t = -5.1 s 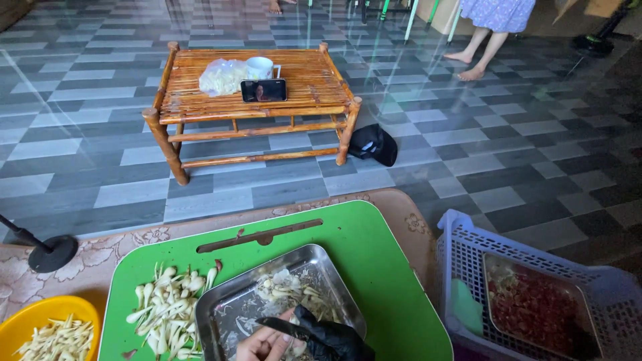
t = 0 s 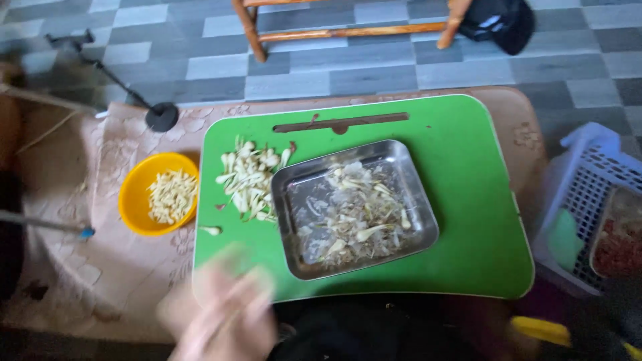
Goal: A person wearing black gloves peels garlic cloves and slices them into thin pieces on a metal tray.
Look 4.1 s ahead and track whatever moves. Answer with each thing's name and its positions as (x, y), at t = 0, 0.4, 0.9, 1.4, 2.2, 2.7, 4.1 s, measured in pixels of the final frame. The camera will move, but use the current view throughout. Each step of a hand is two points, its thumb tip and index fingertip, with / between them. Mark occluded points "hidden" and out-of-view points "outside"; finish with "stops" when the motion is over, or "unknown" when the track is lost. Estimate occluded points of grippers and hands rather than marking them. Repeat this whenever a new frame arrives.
small knife with yellow handle: (557, 334) (425, 238) (406, 241) (384, 245) (369, 249) (368, 253) (371, 256)
white garlic bulb with stem: hidden (345, 221) (344, 229) (357, 219) (370, 236) (369, 236) (372, 240)
left hand: (257, 275)/(259, 235) (338, 216)/(366, 189) (338, 208)/(365, 184) (362, 224)/(352, 177) (364, 243)/(369, 219) (363, 245)/(366, 224) (366, 250)/(371, 227)
right hand: (428, 219)/(409, 203) (420, 210)/(396, 189) (382, 254)/(378, 211) (370, 251)/(371, 238) (386, 261)/(386, 225) (379, 268)/(380, 231) (382, 271)/(378, 236)

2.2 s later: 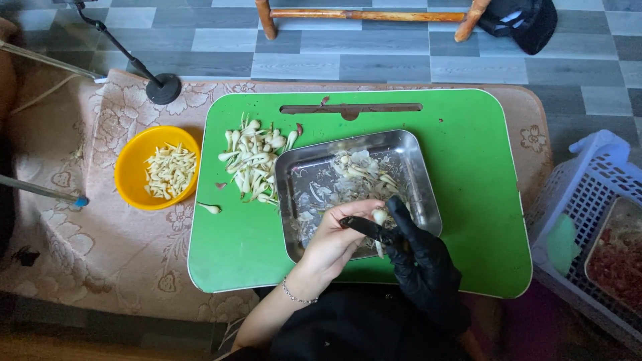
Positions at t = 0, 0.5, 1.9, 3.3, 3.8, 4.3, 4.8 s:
right hand: (394, 247)/(399, 210) (387, 254)/(391, 216) (390, 257)/(388, 221) (389, 256)/(388, 219) (391, 255)/(390, 220) (404, 247)/(405, 210) (385, 262)/(397, 216)

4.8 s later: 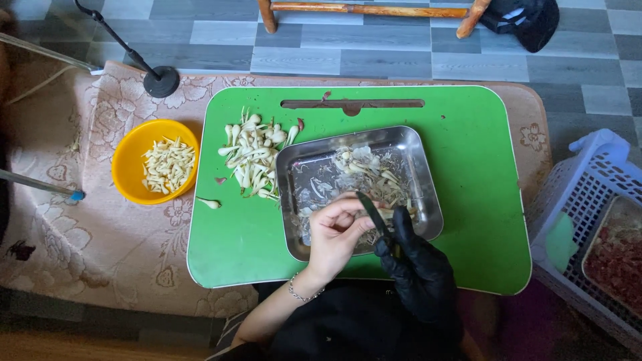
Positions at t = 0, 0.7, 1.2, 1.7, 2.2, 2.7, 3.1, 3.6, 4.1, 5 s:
small knife with yellow handle: (382, 228) (380, 233) (378, 231) (382, 223) (392, 210) (379, 227) (379, 228) (380, 229) (379, 231) (414, 224)
left hand: (374, 221)/(373, 207) (378, 226)/(380, 217) (379, 228)/(378, 222) (382, 226)/(382, 216) (380, 222)/(380, 203) (376, 222)/(378, 204) (375, 223)/(377, 211) (378, 227)/(374, 224) (374, 227)/(371, 229) (372, 220)/(375, 202)
right hand: (387, 260)/(399, 214) (388, 258)/(389, 223) (388, 258)/(389, 232) (392, 254)/(391, 222) (402, 251)/(402, 217) (386, 252)/(391, 221) (386, 250)/(389, 220) (387, 253)/(391, 226) (385, 257)/(385, 227) (410, 247)/(416, 209)

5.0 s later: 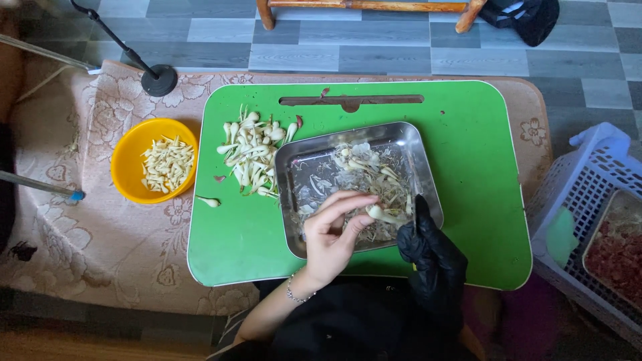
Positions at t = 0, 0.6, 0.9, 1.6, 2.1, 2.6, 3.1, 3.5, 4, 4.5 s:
small knife with yellow handle: (414, 221) (382, 234) (376, 235) (380, 234) (382, 233) (382, 235) (384, 231) (388, 232) (395, 241) (400, 238)
left hand: (372, 218)/(375, 200) (376, 222)/(388, 201) (375, 224)/(388, 205) (377, 225)/(375, 207) (379, 229)/(365, 230) (378, 231)/(369, 229) (378, 232)/(373, 231) (377, 231)/(372, 234) (381, 237)/(377, 233) (380, 238)/(378, 233)
right hand: (411, 244)/(416, 205) (394, 253)/(391, 221) (390, 254)/(388, 225) (432, 236)/(423, 204) (397, 251)/(392, 215) (390, 257)/(388, 223) (395, 258)/(389, 224) (393, 258)/(390, 222) (403, 259)/(389, 234) (406, 258)/(392, 234)

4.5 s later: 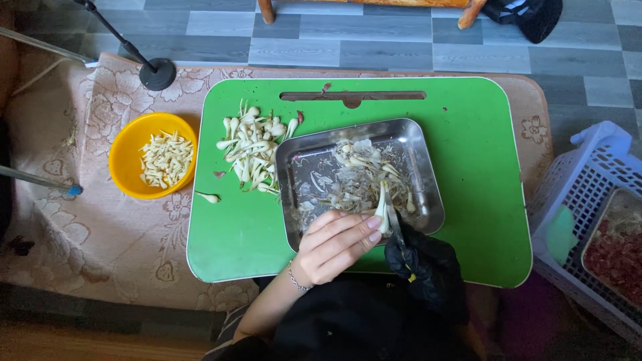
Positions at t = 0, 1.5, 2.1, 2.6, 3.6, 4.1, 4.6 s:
small knife with yellow handle: (399, 236) (405, 231) (385, 225) (378, 229) (390, 208) (385, 217) (382, 221)
white garlic bulb with stem: (382, 214) (376, 209) (370, 215) (375, 218) (376, 216) (381, 209) (368, 215)
left hand: (379, 236)/(377, 231) (382, 225)/(369, 204) (367, 209)/(384, 188) (372, 217)/(386, 204) (372, 218)/(382, 199) (373, 217)/(388, 193) (376, 223)/(387, 196)
right hand: (405, 256)/(390, 231) (411, 242)/(398, 240) (395, 248)/(401, 203) (392, 251)/(395, 213) (404, 240)/(398, 208) (398, 241)/(397, 199) (396, 243)/(390, 208)

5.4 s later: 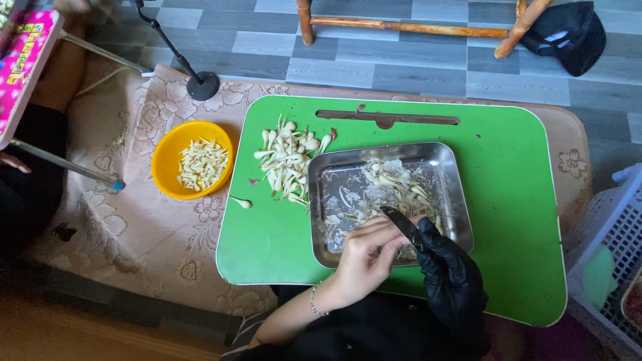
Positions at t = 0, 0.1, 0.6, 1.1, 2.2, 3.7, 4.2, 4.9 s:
small knife with yellow handle: (409, 231) (410, 230) (408, 229) (404, 223) hidden hidden (436, 240) hidden
white garlic bulb with stem: (413, 220) (414, 220) (410, 216) hidden (402, 221) (419, 234) (415, 236) (409, 230)
left hand: (407, 241)/(418, 227) (408, 242)/(418, 230) (405, 238)/(418, 215) (407, 238)/(417, 219) (406, 229)/(410, 214) (418, 239)/(422, 229) (414, 241)/(418, 234) (406, 237)/(411, 226)
right hand: (423, 258)/(427, 237) (423, 256)/(427, 236) (422, 257)/(423, 228) (421, 253)/(419, 230) (420, 258)/(419, 215) (435, 255)/(429, 243) (445, 249)/(440, 261) (427, 262)/(422, 224)

